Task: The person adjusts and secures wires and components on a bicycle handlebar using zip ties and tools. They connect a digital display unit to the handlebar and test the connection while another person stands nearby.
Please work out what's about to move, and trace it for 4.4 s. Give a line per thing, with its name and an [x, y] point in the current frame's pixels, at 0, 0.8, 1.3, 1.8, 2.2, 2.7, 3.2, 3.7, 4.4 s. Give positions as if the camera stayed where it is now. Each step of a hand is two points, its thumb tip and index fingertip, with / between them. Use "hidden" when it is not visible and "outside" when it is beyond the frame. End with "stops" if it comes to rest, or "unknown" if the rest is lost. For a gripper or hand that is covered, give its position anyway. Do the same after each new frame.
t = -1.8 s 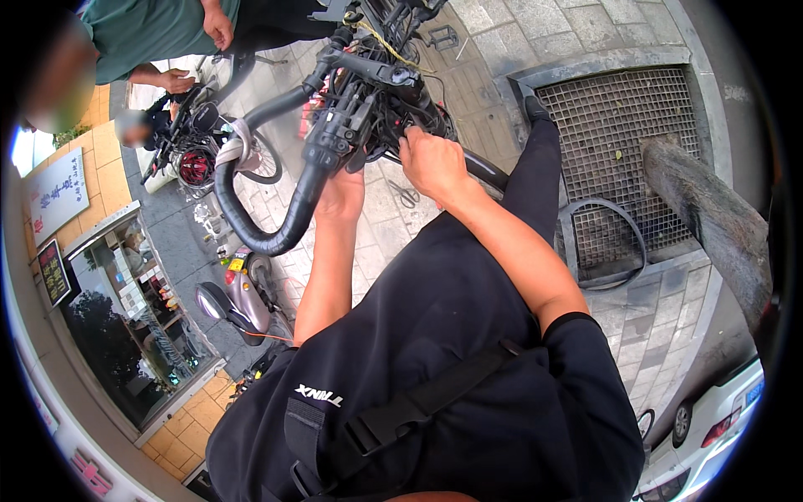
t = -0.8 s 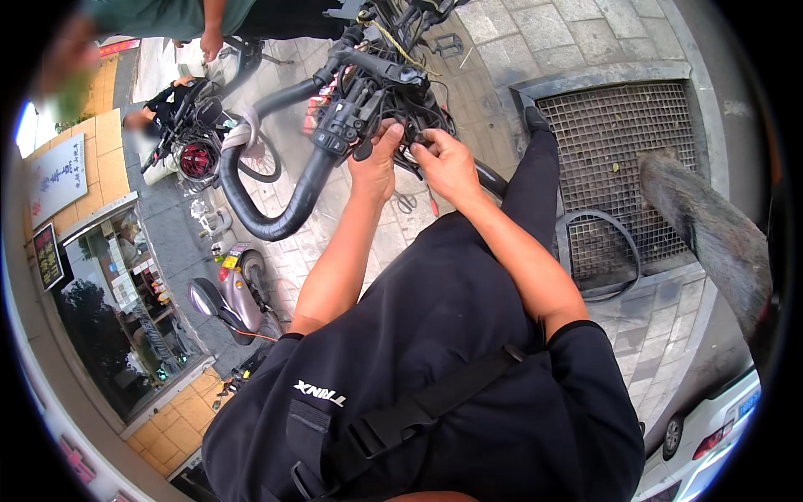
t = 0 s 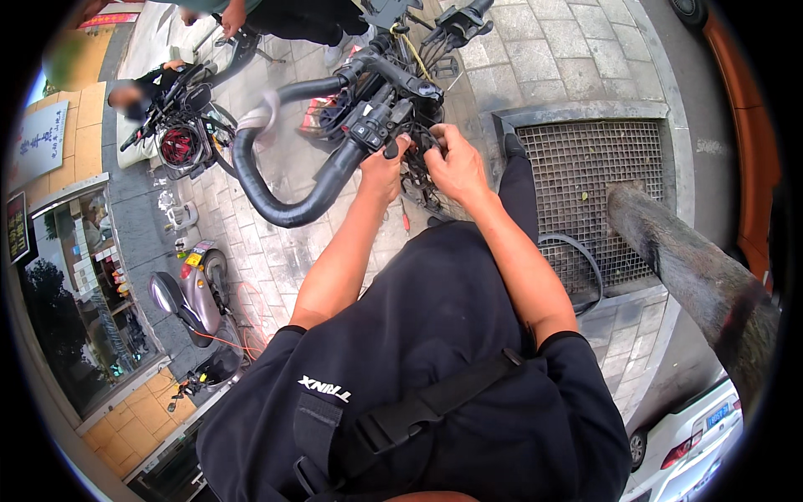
thin black cable tie: hidden hidden hidden [510, 134] [472, 105] [459, 97] [450, 99] [436, 114] hidden
left hand: [408, 140]/[405, 132] [419, 128]/[429, 133] [421, 130]/[429, 123] [423, 156]/[420, 140] [419, 165]/[416, 150] [430, 154]/[424, 140] [424, 141]/[431, 142] [411, 141]/[419, 147] [402, 131]/[414, 142]
right hand: [433, 146]/[436, 131] [444, 145]/[441, 128] [444, 118]/[446, 130] [482, 129]/[479, 125] [445, 117]/[442, 114] [436, 116]/[440, 120] [432, 119]/[433, 130] [423, 123]/[427, 120] [411, 125]/[407, 132]

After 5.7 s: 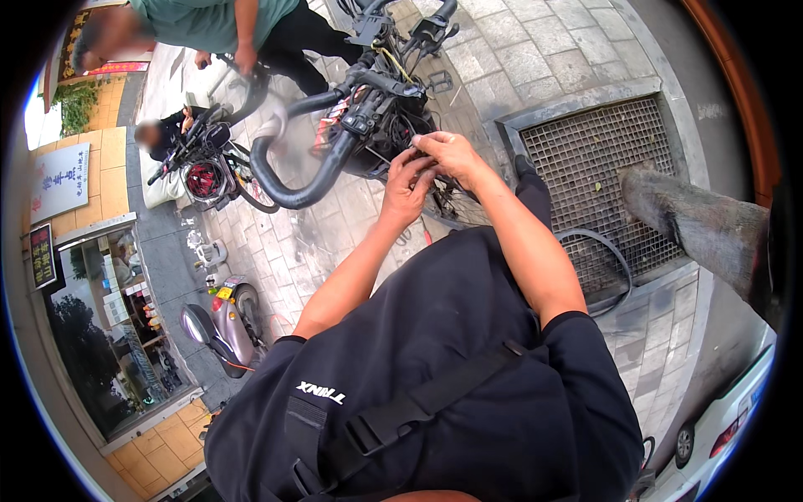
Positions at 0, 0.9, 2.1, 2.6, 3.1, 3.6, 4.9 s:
left hand: [430, 173]/[430, 159] [413, 148]/[420, 152] [411, 154]/[423, 157] [439, 166]/[435, 166] [416, 147]/[425, 142] [430, 158]/[430, 145] [442, 163]/[439, 148]
right hand: [420, 140]/[417, 146] [421, 143]/[422, 141] [423, 136]/[430, 144] [424, 131]/[425, 138] [425, 131]/[428, 138] [427, 137]/[431, 145] [439, 128]/[437, 130]

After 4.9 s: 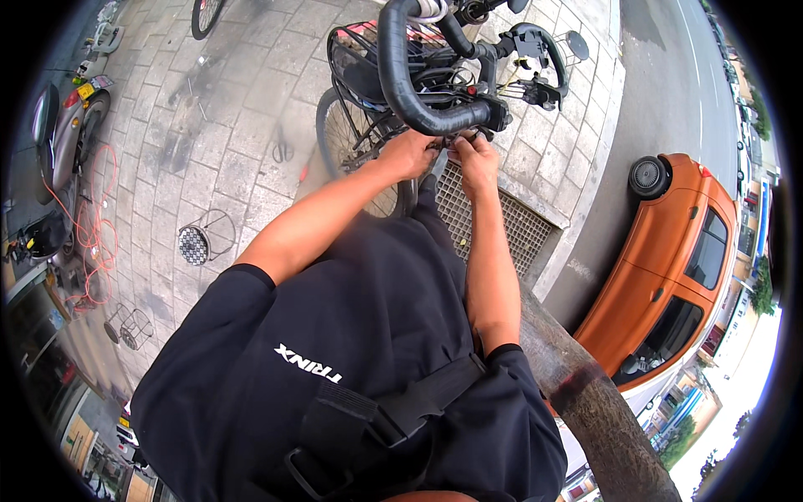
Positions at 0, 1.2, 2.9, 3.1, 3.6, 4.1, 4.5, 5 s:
left hand: [432, 155]/[439, 142] [441, 162]/[444, 151] [449, 153]/[448, 144] [449, 152]/[446, 144] [443, 149]/[445, 140] [443, 132]/[446, 136] [419, 143]/[419, 156] [387, 130]/[378, 135]
right hand: [463, 135]/[455, 131] [458, 133]/[460, 125] [475, 192]/[473, 192] [479, 156]/[476, 146] [462, 143]/[470, 139] [461, 139]/[457, 134] [466, 132]/[465, 131] [460, 140]/[477, 138]

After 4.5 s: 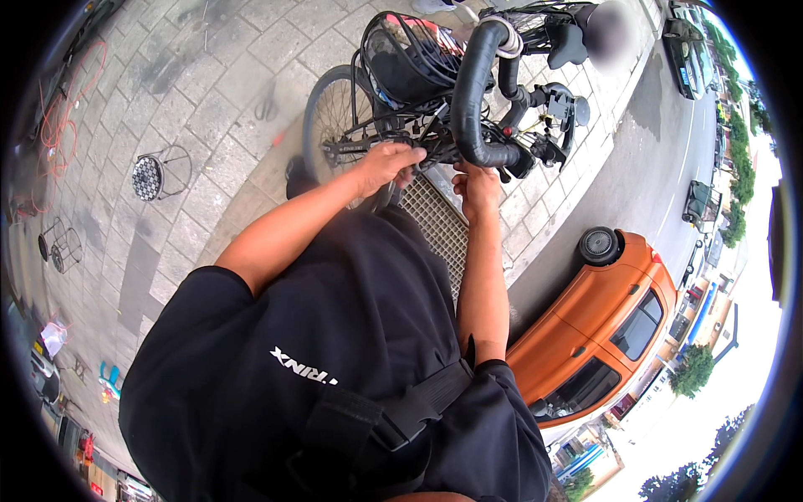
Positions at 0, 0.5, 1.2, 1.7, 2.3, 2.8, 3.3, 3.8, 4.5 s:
black bicycle with butterfly handlebar and bag-filled basket: [467, 98] [467, 98] [485, 104] [472, 102] [472, 102] [472, 102] [523, 103] [525, 117] [529, 115]
left hand: [422, 153]/[416, 165] [397, 130]/[385, 131] [443, 72]/[449, 58] [439, 169]/[441, 158] [431, 162]/[435, 153] [430, 158]/[433, 143] [455, 109]/[455, 103] [457, 130]/[459, 114] [399, 94]/[395, 89]
right hand: [465, 158]/[464, 156] [460, 164]/[474, 167] [458, 165]/[459, 158] [459, 165]/[457, 156] [448, 165]/[457, 161] [472, 176]/[466, 165] [453, 172]/[460, 161] [458, 160]/[468, 149] [460, 159]/[465, 147]

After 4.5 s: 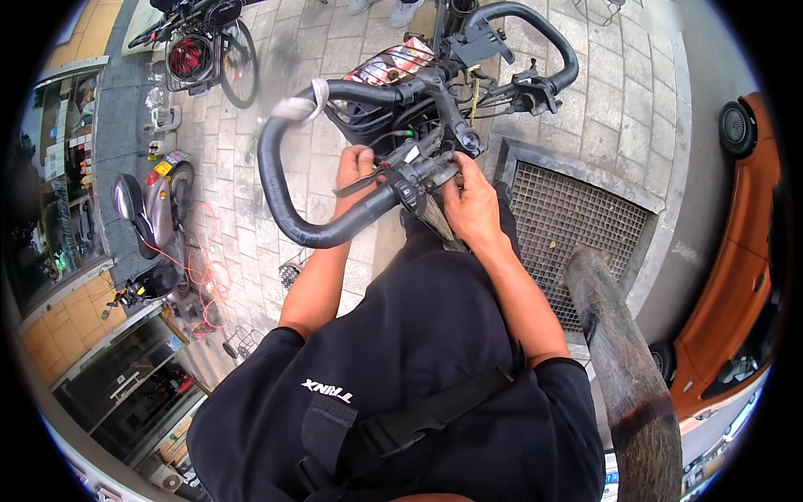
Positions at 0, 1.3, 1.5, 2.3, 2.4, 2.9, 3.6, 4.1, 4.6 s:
black bicycle with butterfly handlebar and bag-filled basket: [433, 100] [522, 49] stops
bike display unit with green-tipped cable: hidden [367, 200] [364, 223] [275, 262] [267, 246] [197, 188] [168, 53] [162, 10] [172, 10]
left hand: [371, 156]/[368, 152] [318, 205]/[324, 208] [331, 213]/[337, 216] [242, 245]/[246, 249] [235, 229]/[237, 232] [178, 183]/[178, 182] [141, 82]/[145, 77] [142, 31]/[145, 28] [139, 44]/[143, 41]
right hand: [448, 177]/[452, 159] [431, 138]/[427, 143] [410, 167]/[409, 172] [292, 272]/[270, 246] [279, 259]/[262, 233] [195, 193]/[203, 190] [173, 44]/[181, 45] outside [186, 0]/[191, 4]

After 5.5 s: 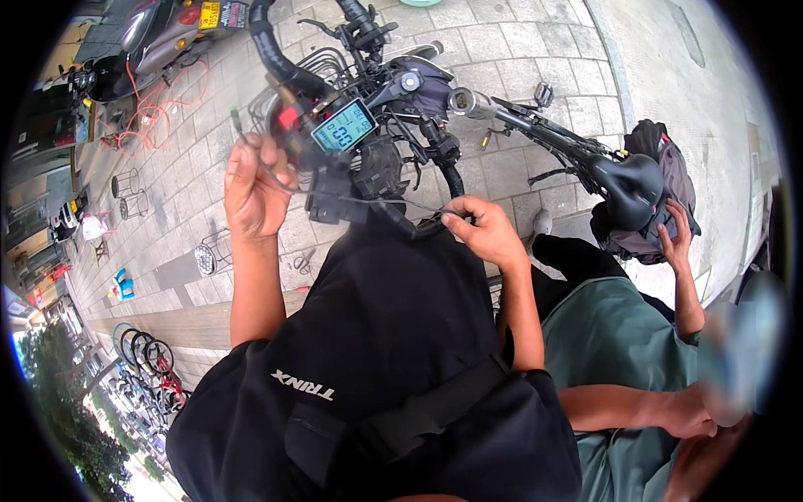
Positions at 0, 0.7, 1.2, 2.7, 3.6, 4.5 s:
bike display unit with green-tipped cable: [336, 201] [317, 221] [321, 226] [320, 234] [324, 236] [331, 235]
left hand: [238, 155]/[254, 144] [212, 176]/[230, 164] [217, 185]/[236, 168] [224, 195]/[241, 179] [230, 195]/[251, 178] [235, 183]/[258, 176]
right hand: [447, 220]/[448, 216] [447, 146]/[445, 144] [442, 144]/[442, 139] unknown

